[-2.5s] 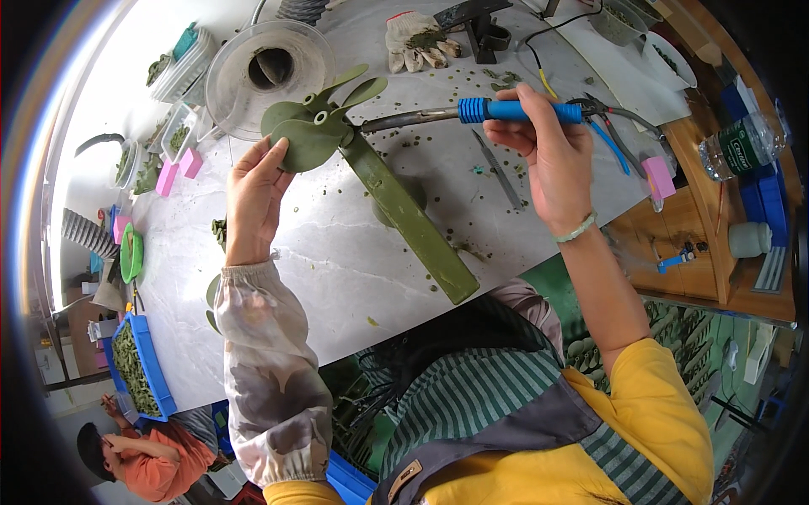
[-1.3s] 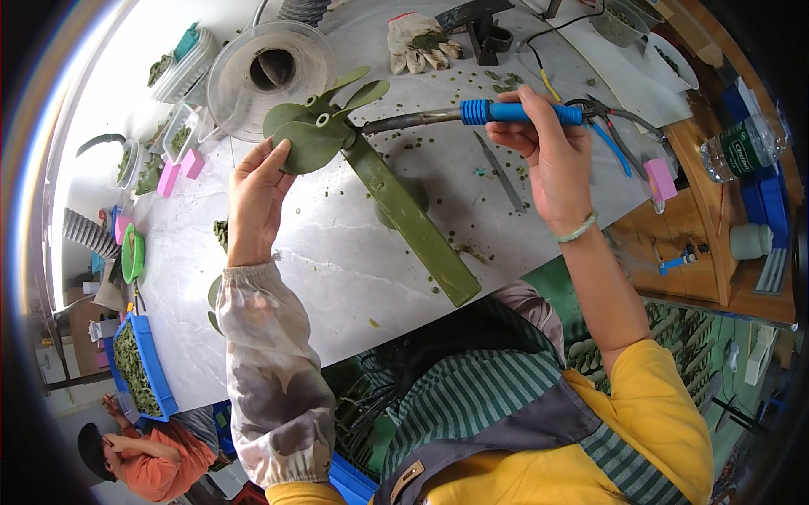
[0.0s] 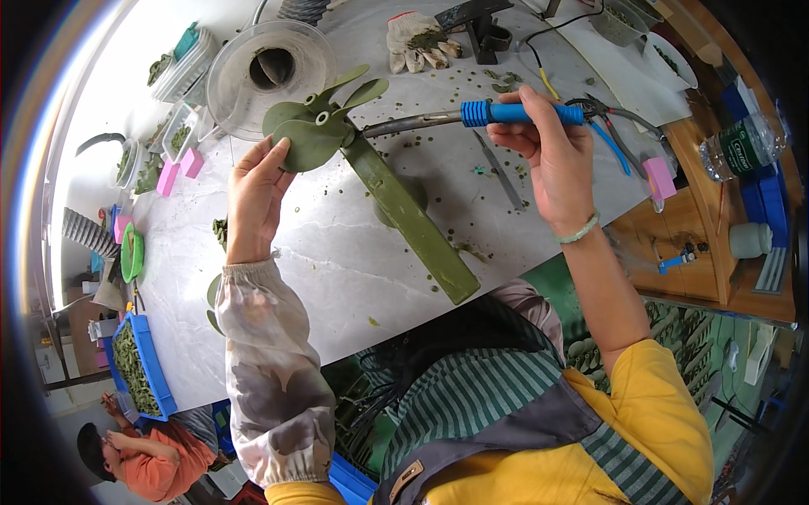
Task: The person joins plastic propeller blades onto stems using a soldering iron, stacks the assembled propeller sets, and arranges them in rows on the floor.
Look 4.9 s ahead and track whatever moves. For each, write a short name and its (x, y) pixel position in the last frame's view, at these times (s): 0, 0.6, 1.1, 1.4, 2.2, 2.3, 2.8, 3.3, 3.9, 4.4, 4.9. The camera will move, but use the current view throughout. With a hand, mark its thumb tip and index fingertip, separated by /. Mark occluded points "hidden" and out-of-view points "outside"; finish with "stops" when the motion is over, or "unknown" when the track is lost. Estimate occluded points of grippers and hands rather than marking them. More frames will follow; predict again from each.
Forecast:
blue-handled soldering iron: (468, 115) (465, 108) (471, 117) (468, 111) (503, 118) (513, 120) (520, 130) (531, 137) (517, 151) (500, 140) (500, 143)
green plastic propeller: hidden hidden hidden hidden hidden hidden (251, 323) (229, 303) (346, 159) (344, 153) (341, 152)
left hand: (281, 142)/(290, 132) (281, 141)/(290, 132) (281, 141)/(290, 132) (281, 141)/(290, 132) (271, 144)/(279, 135) (250, 154)/(255, 143) (223, 320)/(209, 311) (200, 323)/(200, 309) (297, 180)/(304, 166) (298, 172)/(304, 160) (295, 170)/(302, 158)
right hand: (533, 94)/(512, 101) (531, 90)/(509, 98) (537, 94)/(515, 105) (533, 89)/(512, 100) (591, 100)/(567, 101) (601, 105)/(578, 105) (611, 110)/(588, 107) (627, 123)/(599, 121) (601, 133)/(580, 132) (575, 123)/(549, 127) (575, 124)/(549, 128)

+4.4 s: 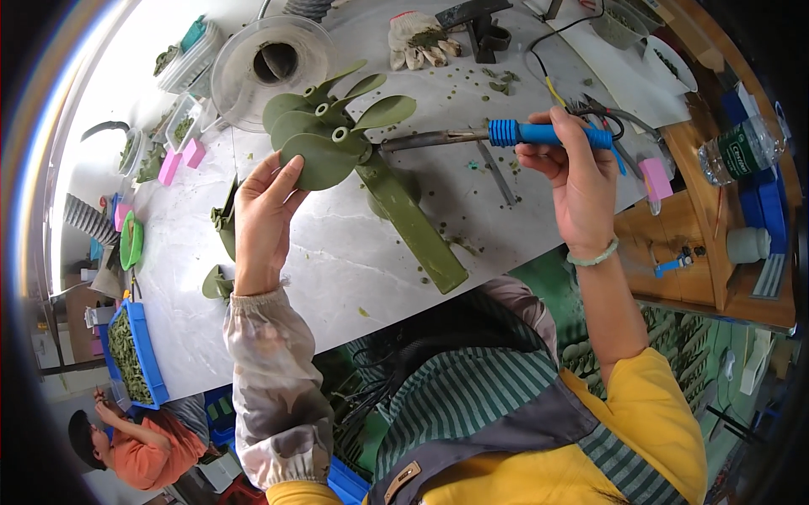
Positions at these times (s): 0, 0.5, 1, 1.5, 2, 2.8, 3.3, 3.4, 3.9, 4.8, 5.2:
blue-handled soldering iron: (490, 133) (490, 135) (491, 127) (489, 135) (489, 129) (488, 130) (489, 136) (490, 137) (486, 130) (494, 131) (521, 131)
right hand: (564, 116)/(539, 121) (564, 117)/(538, 121) (563, 109)/(539, 116) (562, 115)/(536, 120) (560, 111)/(535, 116) (558, 113)/(533, 118) (562, 116)/(537, 121) (561, 120)/(538, 122) (556, 113)/(531, 117) (569, 116)/(544, 119) (600, 117)/(578, 117)

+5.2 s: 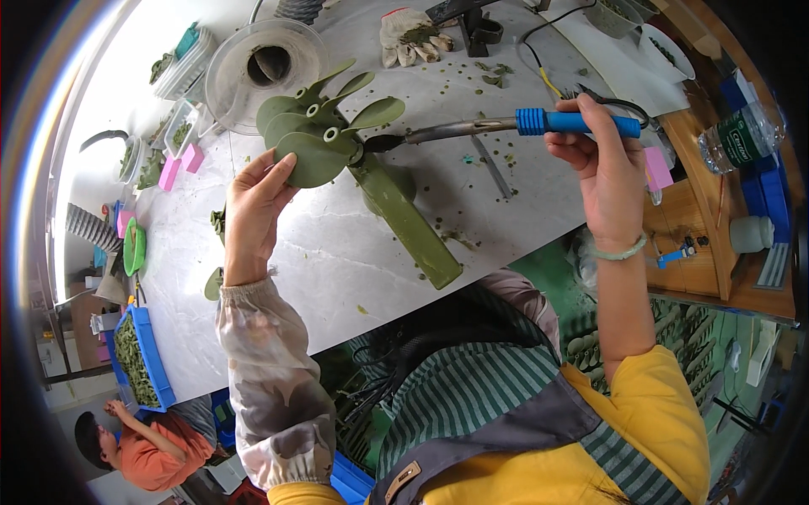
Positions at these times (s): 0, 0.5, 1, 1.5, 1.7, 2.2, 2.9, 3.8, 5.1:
blue-handled soldering iron: (512, 122) (524, 132) (505, 124) (503, 127) (497, 127) (521, 140) (534, 169) (513, 166) (511, 159)
green plastic propeller: (214, 284) (214, 284) (214, 284) (220, 290) (218, 289) (245, 287) (347, 198) (355, 179) hidden
left hand: (286, 158)/(294, 148) (277, 158)/(284, 149) (183, 274)/(181, 262) (213, 289)/(204, 280) (209, 292)/(200, 279) (235, 284)/(226, 266) (303, 206)/(308, 188) (303, 185)/(307, 171) unknown
right hand: (593, 105)/(570, 105) (612, 114)/(586, 114) (601, 104)/(575, 97) (601, 101)/(574, 98) (591, 101)/(565, 99) (629, 118)/(600, 116) (632, 152)/(606, 150) (592, 145)/(566, 151) (592, 143)/(564, 146)

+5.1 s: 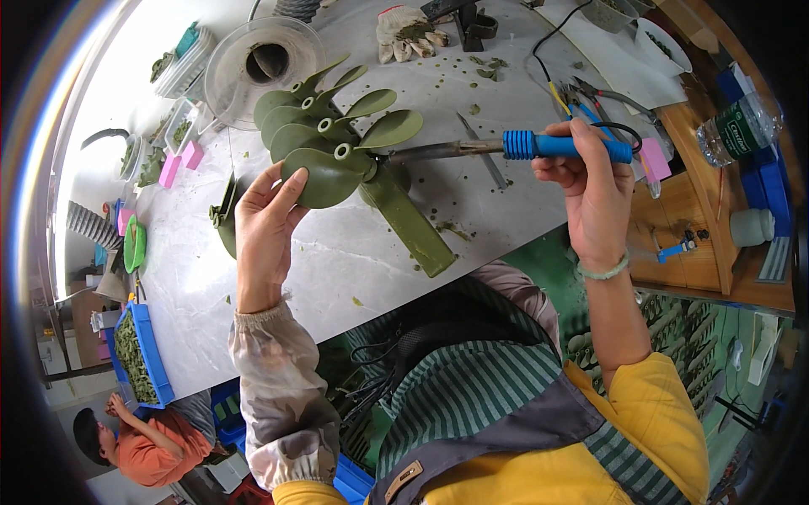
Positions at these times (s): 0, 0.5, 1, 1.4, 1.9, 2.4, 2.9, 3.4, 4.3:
blue-handled soldering iron: (504, 145) (505, 155) (504, 144) (506, 150) (504, 141) (505, 154) (507, 146) (544, 144) (549, 164)
right hand: (585, 127)/(557, 131) (586, 132)/(558, 139) (583, 125)/(556, 129) (587, 130)/(560, 134) (582, 124)/(556, 127) (586, 131)/(559, 137) (588, 127)/(560, 131) (635, 129)/(610, 127) (652, 141)/(626, 143)

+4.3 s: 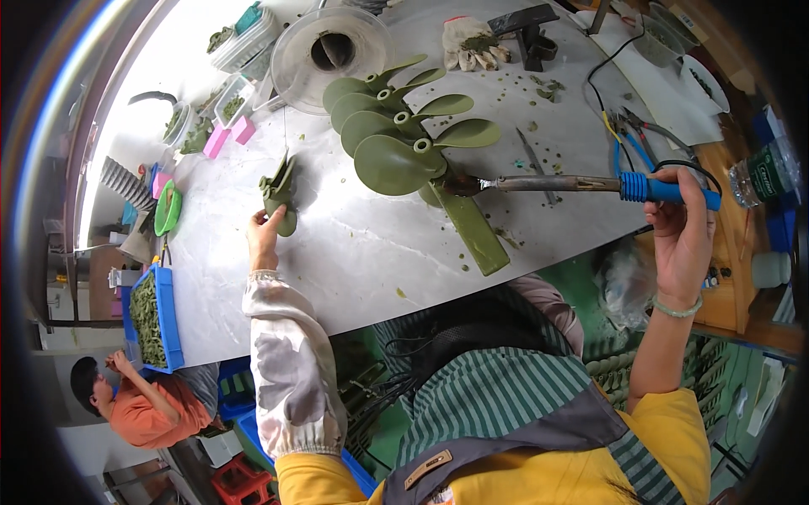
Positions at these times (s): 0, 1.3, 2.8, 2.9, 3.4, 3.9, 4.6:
blue-handled soldering iron: (600, 186) (609, 197) (589, 198) stops
green plastic propeller: (279, 203) (284, 231) (440, 193) stops
left hand: (281, 207)/(261, 211) (259, 262)/(251, 246) (381, 193)/(384, 177) stops
right hand: (690, 175)/(668, 175) (699, 192)/(677, 189) (661, 193)/(640, 192) stops

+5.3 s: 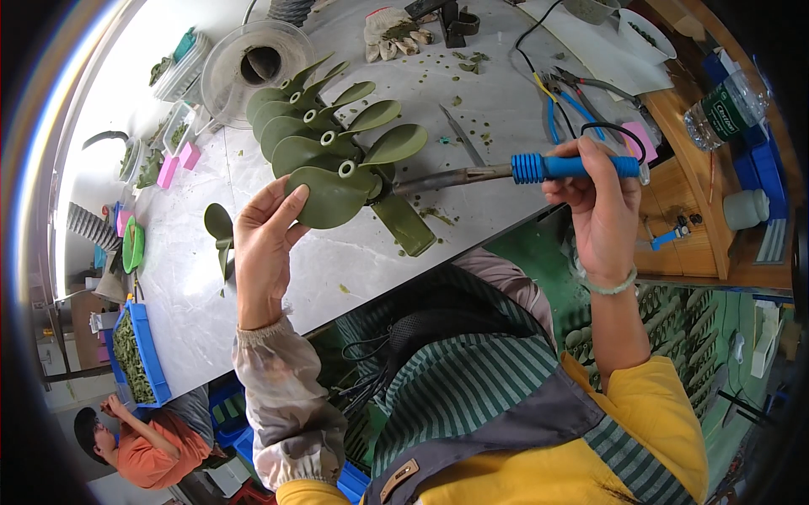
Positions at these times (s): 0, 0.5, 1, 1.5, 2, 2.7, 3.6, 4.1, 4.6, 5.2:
blue-handled soldering iron: (511, 169) (510, 159) (512, 167) (526, 156) (545, 165) (568, 176) (566, 200) (552, 197) (544, 193) (543, 191)
green plastic propeller: (222, 237) (222, 237) (222, 237) (222, 237) (222, 237) (232, 245) (357, 247) (379, 226) (377, 220) hidden
left hand: (300, 191)/(302, 176) (301, 192)/(302, 177) (301, 191)/(303, 176) (303, 192)/(302, 177) (298, 193)/(297, 179) (230, 263)/(225, 260) (311, 269)/(305, 242) (329, 234)/(324, 212) (327, 226)/(324, 205) unknown
right hand: (592, 144)/(566, 150) (591, 140)/(566, 142) (594, 145)/(568, 150) (611, 138)/(586, 140) (640, 145)/(616, 146) (663, 160)/(642, 161) (665, 180)/(639, 178) (637, 176)/(614, 178) (627, 173)/(603, 173) (624, 173)/(599, 171)

